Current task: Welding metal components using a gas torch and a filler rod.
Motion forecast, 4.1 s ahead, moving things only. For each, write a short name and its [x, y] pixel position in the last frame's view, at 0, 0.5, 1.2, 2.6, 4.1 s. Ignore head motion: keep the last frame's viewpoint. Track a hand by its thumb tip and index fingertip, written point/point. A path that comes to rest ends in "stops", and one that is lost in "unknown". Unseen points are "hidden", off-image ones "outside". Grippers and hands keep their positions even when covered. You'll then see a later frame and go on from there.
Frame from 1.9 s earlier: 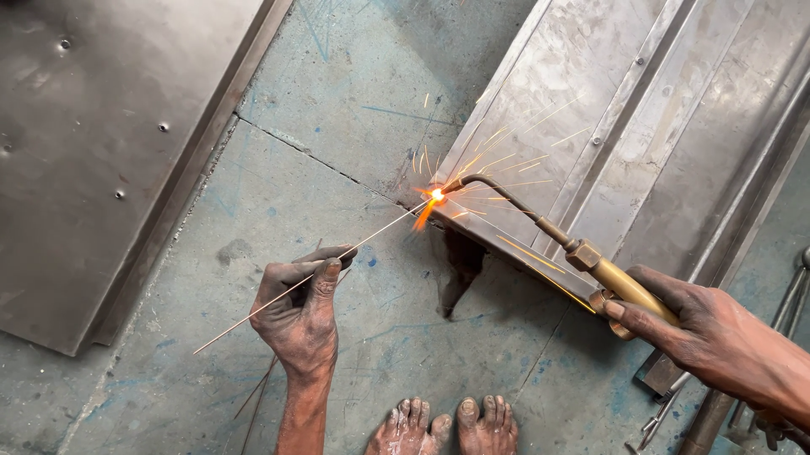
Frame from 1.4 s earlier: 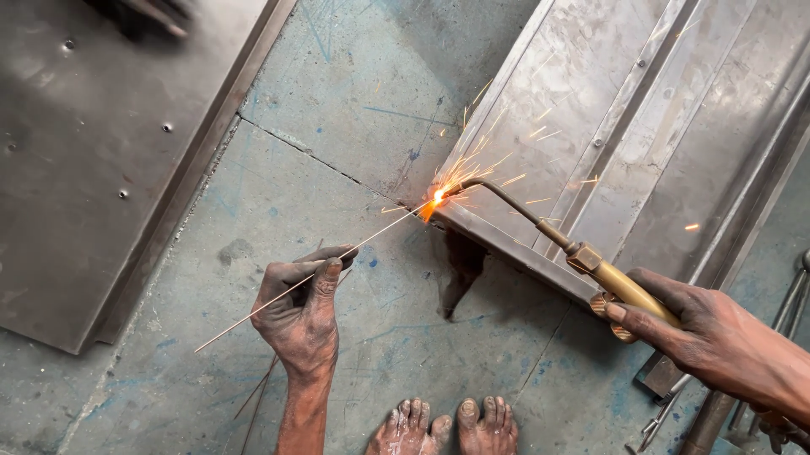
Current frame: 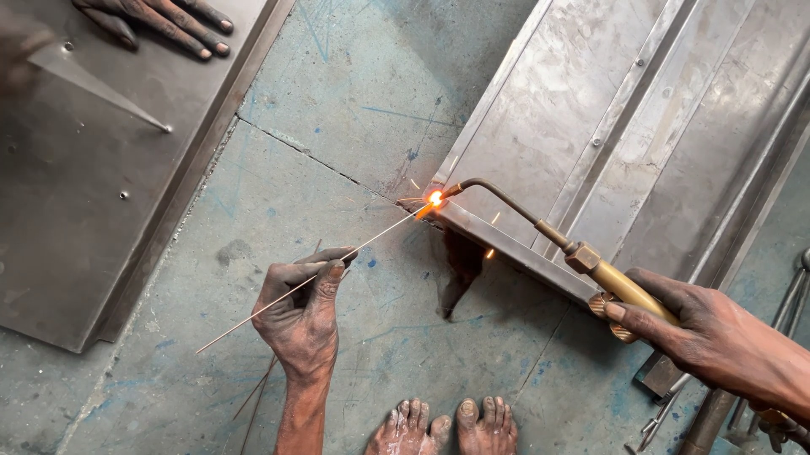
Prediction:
thin filler rod: [313, 277] [313, 280] [317, 281] [315, 291] [319, 293]
left hand: [341, 266]/[327, 271] [343, 267]/[329, 271] [349, 270]/[333, 273] [352, 274]/[337, 277] [359, 276]/[345, 278]

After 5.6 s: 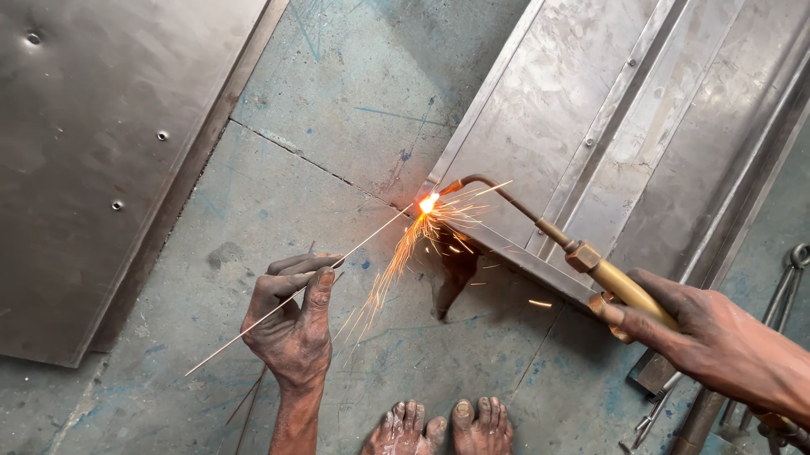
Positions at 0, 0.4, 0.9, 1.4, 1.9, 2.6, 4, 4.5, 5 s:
brass gas welding torch: [583, 257] [578, 264] [579, 266] [577, 264] [582, 257] [585, 254] [597, 258] [625, 283] [646, 259]
thin filler rod: [299, 291] [299, 292] [301, 290] [301, 291] [302, 290] [303, 291] [307, 287] [297, 300] [312, 252]
left hand: [329, 272]/[317, 280] [330, 273]/[318, 280] [331, 273]/[320, 280] [331, 273]/[319, 281] [331, 271]/[319, 279] [332, 272]/[321, 279] [337, 268]/[325, 276] [302, 291]/[304, 298] [308, 253]/[309, 257]
right hand: [608, 319]/[621, 292] [598, 346]/[623, 322] [599, 349]/[621, 321] [594, 342]/[617, 321] [598, 337]/[623, 320] [600, 337]/[628, 316] [611, 343]/[637, 321] [662, 367]/[676, 335] [675, 371]/[715, 356]

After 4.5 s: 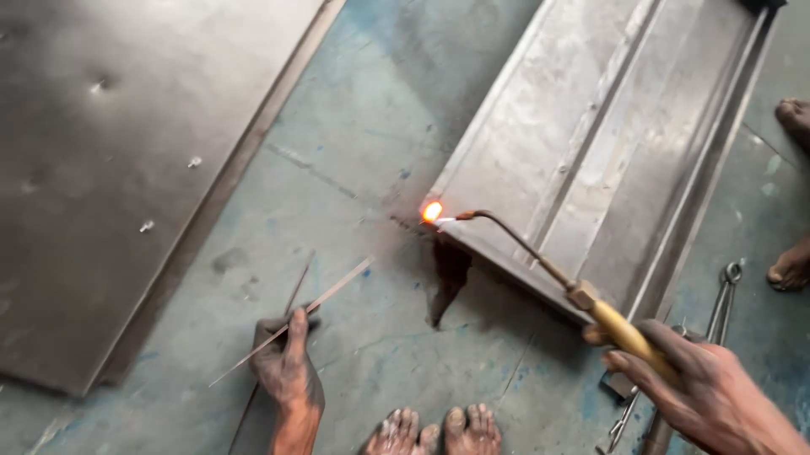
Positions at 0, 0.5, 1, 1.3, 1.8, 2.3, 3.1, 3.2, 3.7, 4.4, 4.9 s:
brass gas welding torch: [583, 296] [599, 271] [582, 263] [591, 254] [602, 249] [630, 233] [647, 225] [633, 235] [624, 240] [663, 231] [648, 240]
thin filler rod: [294, 320] [317, 268] [333, 269] [337, 269] [340, 267] [337, 266] [340, 264] stops
left hand: [299, 310]/[299, 319] [315, 268]/[313, 273] [330, 266]/[334, 276] [330, 266]/[338, 274] [335, 265]/[343, 275] [335, 262]/[341, 272] [337, 261]/[346, 270] stops
right hand: [622, 364]/[628, 338] [632, 362]/[660, 347] [619, 344]/[638, 324] [622, 338]/[652, 322] [631, 336]/[664, 311] [663, 323]/[695, 305] [687, 317]/[705, 303] [672, 326]/[697, 297] [655, 328]/[687, 302] [699, 326]/[716, 306] [680, 330]/[707, 299]

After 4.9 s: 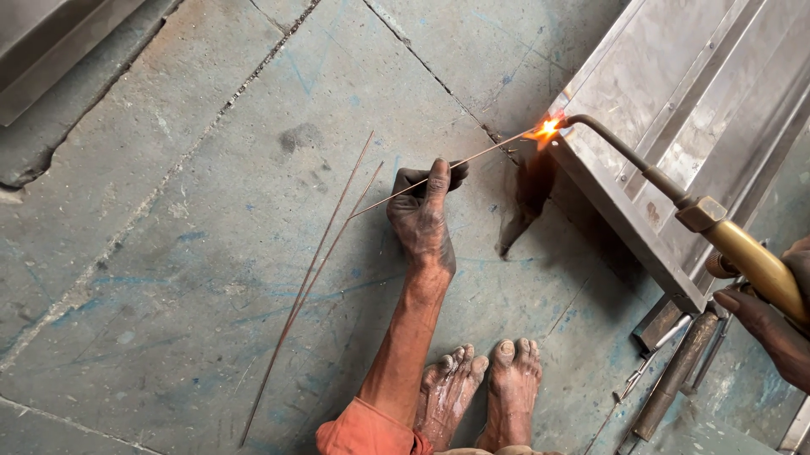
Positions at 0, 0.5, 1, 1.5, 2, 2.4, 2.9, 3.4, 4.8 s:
brass gas welding torch: [701, 215] [699, 209] [700, 210] [697, 208] [696, 205] [696, 205] [695, 201] [699, 200] [699, 194]
right hand: [719, 299]/[744, 275] [722, 298]/[724, 306] [723, 296]/[720, 303] [723, 293]/[715, 302] [725, 292]/[718, 292] [723, 289]/[722, 288] [720, 282]/[715, 287] [721, 282]/[721, 285] [728, 279]/[719, 277]

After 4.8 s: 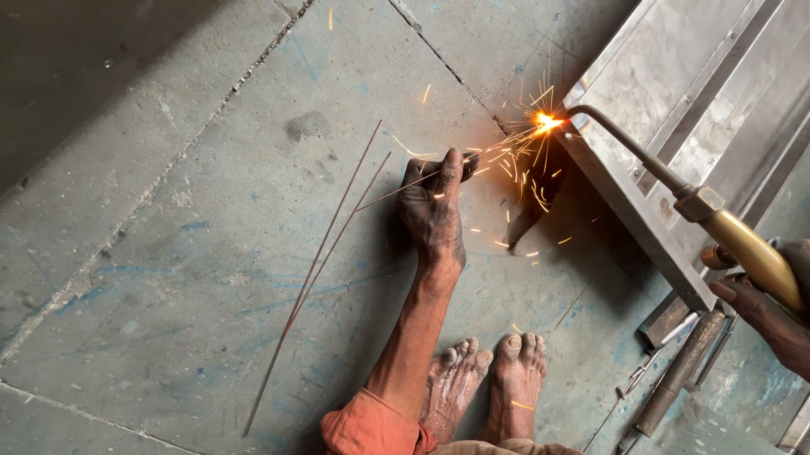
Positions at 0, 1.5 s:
right hand: [724, 291]/[715, 288] [713, 295]/[732, 280]

